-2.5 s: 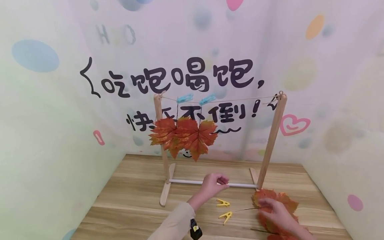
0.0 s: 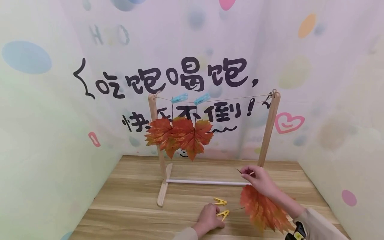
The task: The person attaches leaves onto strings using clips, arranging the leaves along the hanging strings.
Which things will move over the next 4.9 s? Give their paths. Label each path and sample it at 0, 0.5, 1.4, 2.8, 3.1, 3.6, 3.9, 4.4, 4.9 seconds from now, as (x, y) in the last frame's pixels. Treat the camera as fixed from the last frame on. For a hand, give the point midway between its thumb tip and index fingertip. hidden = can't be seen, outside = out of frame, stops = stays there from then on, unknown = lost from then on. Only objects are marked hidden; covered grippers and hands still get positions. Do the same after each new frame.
orange-red maple leaf: (264, 209) (260, 204) (248, 185) (233, 157) (231, 153) (229, 145) (228, 143) (228, 141) (225, 141)
yellow clothespin: (223, 215) (223, 215) (213, 172) (215, 98) (215, 91) (217, 91) (218, 93) (219, 96) (219, 96)
left hand: (221, 220) (220, 219) (209, 173) (210, 97) (210, 90) (213, 90) (213, 91) stops
right hand: (240, 175) (236, 167) (236, 155) (232, 126) (230, 121) (230, 112) (229, 111) (228, 109) (225, 109)

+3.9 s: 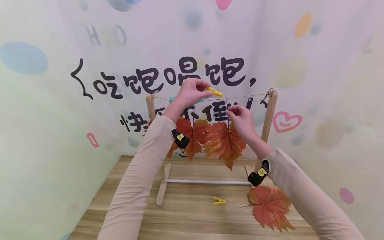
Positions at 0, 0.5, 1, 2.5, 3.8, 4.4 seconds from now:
orange-red maple leaf: (226, 142) (225, 140) (222, 140) (218, 140) stops

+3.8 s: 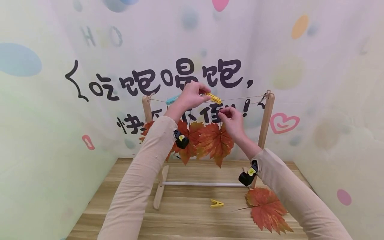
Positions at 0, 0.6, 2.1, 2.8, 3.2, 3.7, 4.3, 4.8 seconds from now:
orange-red maple leaf: (267, 209) (267, 209) (267, 209) (267, 209) (267, 209) (267, 209) (272, 208) (276, 215)
left hand: (210, 95) (210, 94) (216, 124) (210, 170) (207, 184) (208, 195) (207, 199) (207, 202)
right hand: (219, 112) (219, 112) (237, 141) (246, 188) (245, 199) (242, 205) (243, 210) (245, 208)

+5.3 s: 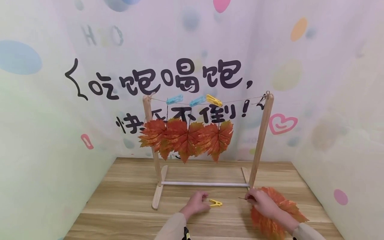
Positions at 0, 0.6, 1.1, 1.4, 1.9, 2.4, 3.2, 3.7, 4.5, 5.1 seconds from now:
orange-red maple leaf: (275, 211) (270, 211) (269, 204) (270, 199) (268, 187) (267, 175) (262, 164) (253, 153) (244, 143) (242, 142)
yellow clothespin: (215, 203) (216, 204) (215, 204) (218, 198) (219, 186) (221, 163) (223, 131) (227, 113) (232, 92) (235, 91)
left hand: (208, 202) (211, 205) (211, 205) (213, 200) (213, 187) (214, 163) (217, 131) (221, 112) (226, 92) (231, 90)
right hand: (245, 200) (243, 194) (245, 185) (247, 180) (250, 167) (251, 154) (249, 138) (250, 124) (246, 117) (244, 116)

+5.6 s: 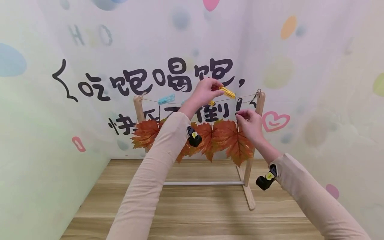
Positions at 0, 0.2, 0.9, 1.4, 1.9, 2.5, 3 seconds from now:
right hand: (236, 114) (236, 114) (235, 114) (236, 114) (235, 114) (235, 114) (243, 118)

